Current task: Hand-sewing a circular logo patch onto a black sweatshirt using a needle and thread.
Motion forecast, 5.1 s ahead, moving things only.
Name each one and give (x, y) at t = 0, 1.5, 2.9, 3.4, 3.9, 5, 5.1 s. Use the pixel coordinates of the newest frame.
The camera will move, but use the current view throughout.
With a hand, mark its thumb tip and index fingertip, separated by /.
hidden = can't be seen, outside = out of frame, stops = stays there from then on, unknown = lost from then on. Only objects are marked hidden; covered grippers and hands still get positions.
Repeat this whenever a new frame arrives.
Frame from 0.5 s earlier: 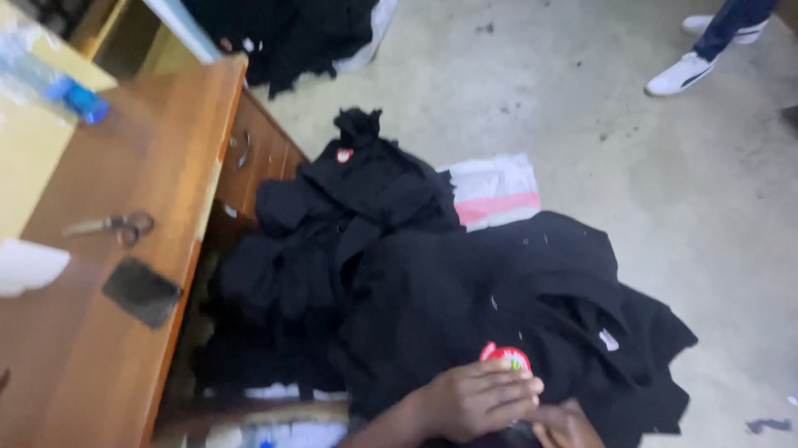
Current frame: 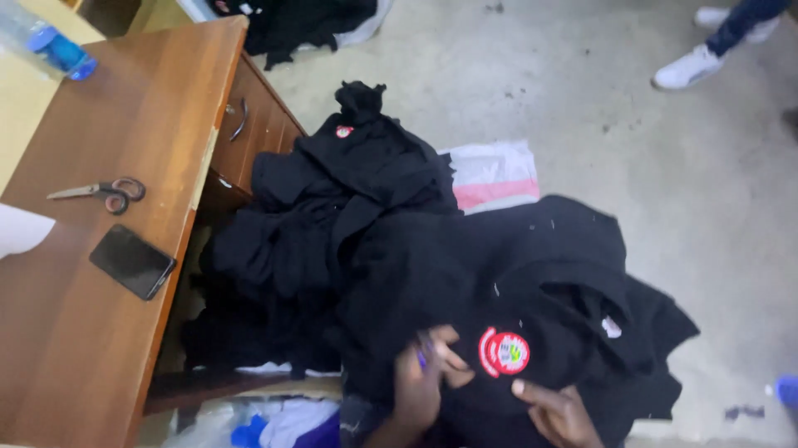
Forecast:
purple thread snips: (423, 355) hidden (494, 364) (315, 291) hidden (78, 389) (78, 389)
green lighter: hidden hidden hidden hidden hidden (391, 420) (429, 431)
left hand: (457, 352)/(471, 346) (482, 364)/(491, 346) (485, 370)/(491, 351) (353, 284)/(360, 277) (225, 325)/(225, 317) (406, 412)/(410, 410) (418, 432)/(443, 425)
right hand: (515, 391)/(517, 357) (500, 383)/(510, 347) (533, 367)/(525, 344) unknown

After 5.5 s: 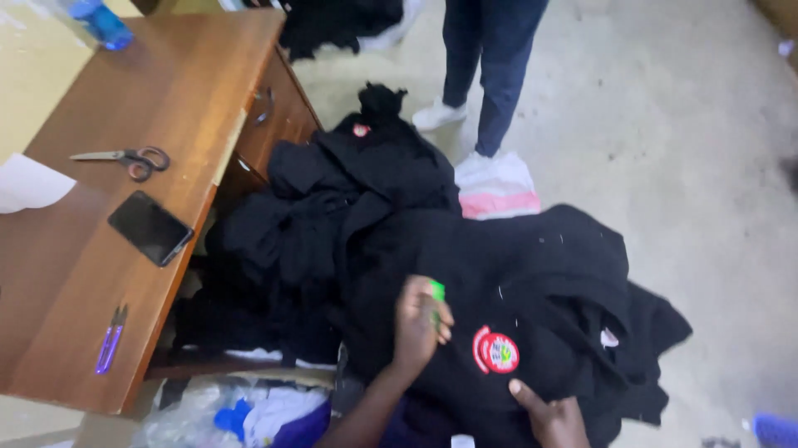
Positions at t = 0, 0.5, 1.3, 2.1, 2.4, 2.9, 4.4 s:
green lighter: (435, 302) (475, 362) (461, 339) (464, 352) hidden hidden hidden
left hand: (430, 294)/(440, 297) (470, 343)/(480, 373) (467, 338)/(477, 348) (461, 334)/(466, 371) (467, 339)/(462, 368) (478, 351)/(468, 378) (488, 350)/(474, 378)
right hand: (514, 388)/(528, 353) (528, 380)/(550, 346) (527, 377)/(548, 345) (508, 392)/(536, 359) (507, 389)/(532, 356) (507, 390)/(530, 359) (513, 389)/(533, 357)

